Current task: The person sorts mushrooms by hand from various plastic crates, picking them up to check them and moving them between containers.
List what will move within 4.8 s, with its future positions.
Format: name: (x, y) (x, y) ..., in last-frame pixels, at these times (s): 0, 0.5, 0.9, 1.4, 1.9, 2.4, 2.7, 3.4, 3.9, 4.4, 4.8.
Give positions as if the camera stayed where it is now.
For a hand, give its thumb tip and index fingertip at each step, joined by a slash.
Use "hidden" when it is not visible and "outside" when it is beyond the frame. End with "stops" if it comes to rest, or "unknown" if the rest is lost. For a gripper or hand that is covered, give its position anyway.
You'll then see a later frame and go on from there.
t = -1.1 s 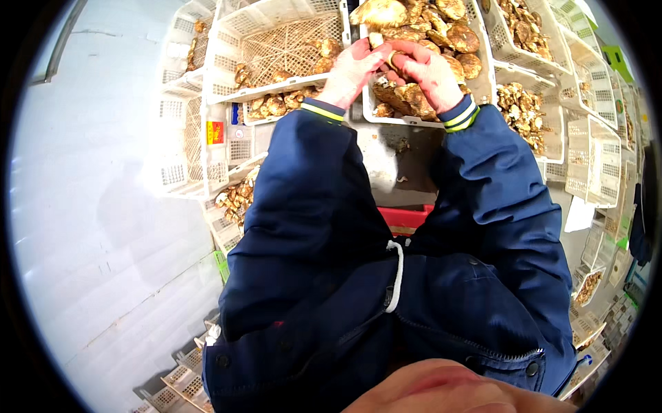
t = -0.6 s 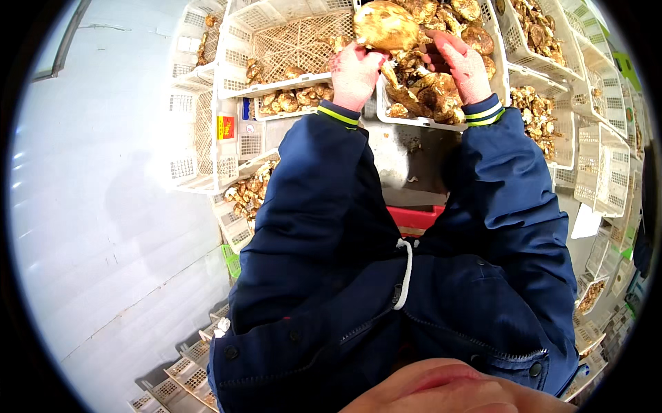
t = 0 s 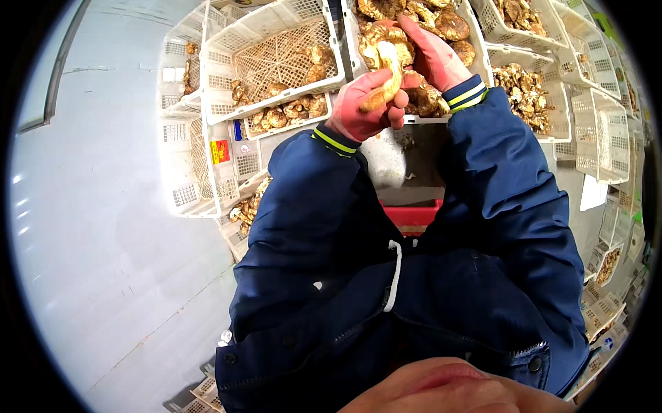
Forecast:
mushroom with a long curved stem: (386, 60) (388, 50) (392, 78) (373, 52) (334, 42) (343, 38) (528, 42) hidden hidden hidden hidden
large mushroom with a wide flat cap: (425, 100) (425, 100) (425, 100) (425, 100) (425, 100) (425, 100) (425, 100) (425, 100) (425, 100) (390, 77) (396, 16)
left hand: (380, 69)/(413, 83) (368, 58)/(407, 76) (397, 88)/(409, 98) (376, 74)/(371, 68) (351, 56)/(357, 53) (363, 61)/(370, 56) (362, 72)/(367, 75) (357, 64)/(362, 69) (341, 58)/(349, 55) (327, 54)/(334, 47) (365, 66)/(349, 42)
right hand: (410, 20)/(378, 27) (414, 32)/(394, 28) (402, 39)/(386, 32) (410, 35)/(397, 30) (377, 81)/(368, 95) (385, 76)/(369, 84) (528, 63)/(510, 58) (531, 79)/(530, 74) (393, 81)/(392, 62) (396, 67)/(391, 50) (437, 26)/outside

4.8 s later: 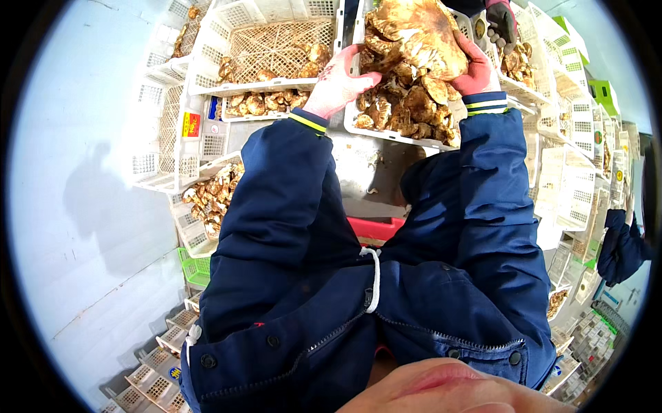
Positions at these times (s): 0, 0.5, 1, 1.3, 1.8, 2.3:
large mushroom with a wide flat cap: (419, 39) (375, 39) (362, 48) (393, 49) (411, 35) (413, 41)
left hand: (374, 76)/(364, 49) (377, 61)/(384, 75) (370, 58)/(384, 73) (381, 65)/(392, 92) (395, 78)/(410, 92) (392, 93)/(390, 90)
right hand: (453, 60)/(449, 30) (442, 43)/(420, 47) (397, 59)/(381, 72) (400, 57)/(383, 55) (417, 42)/(392, 39) (399, 64)/(400, 44)

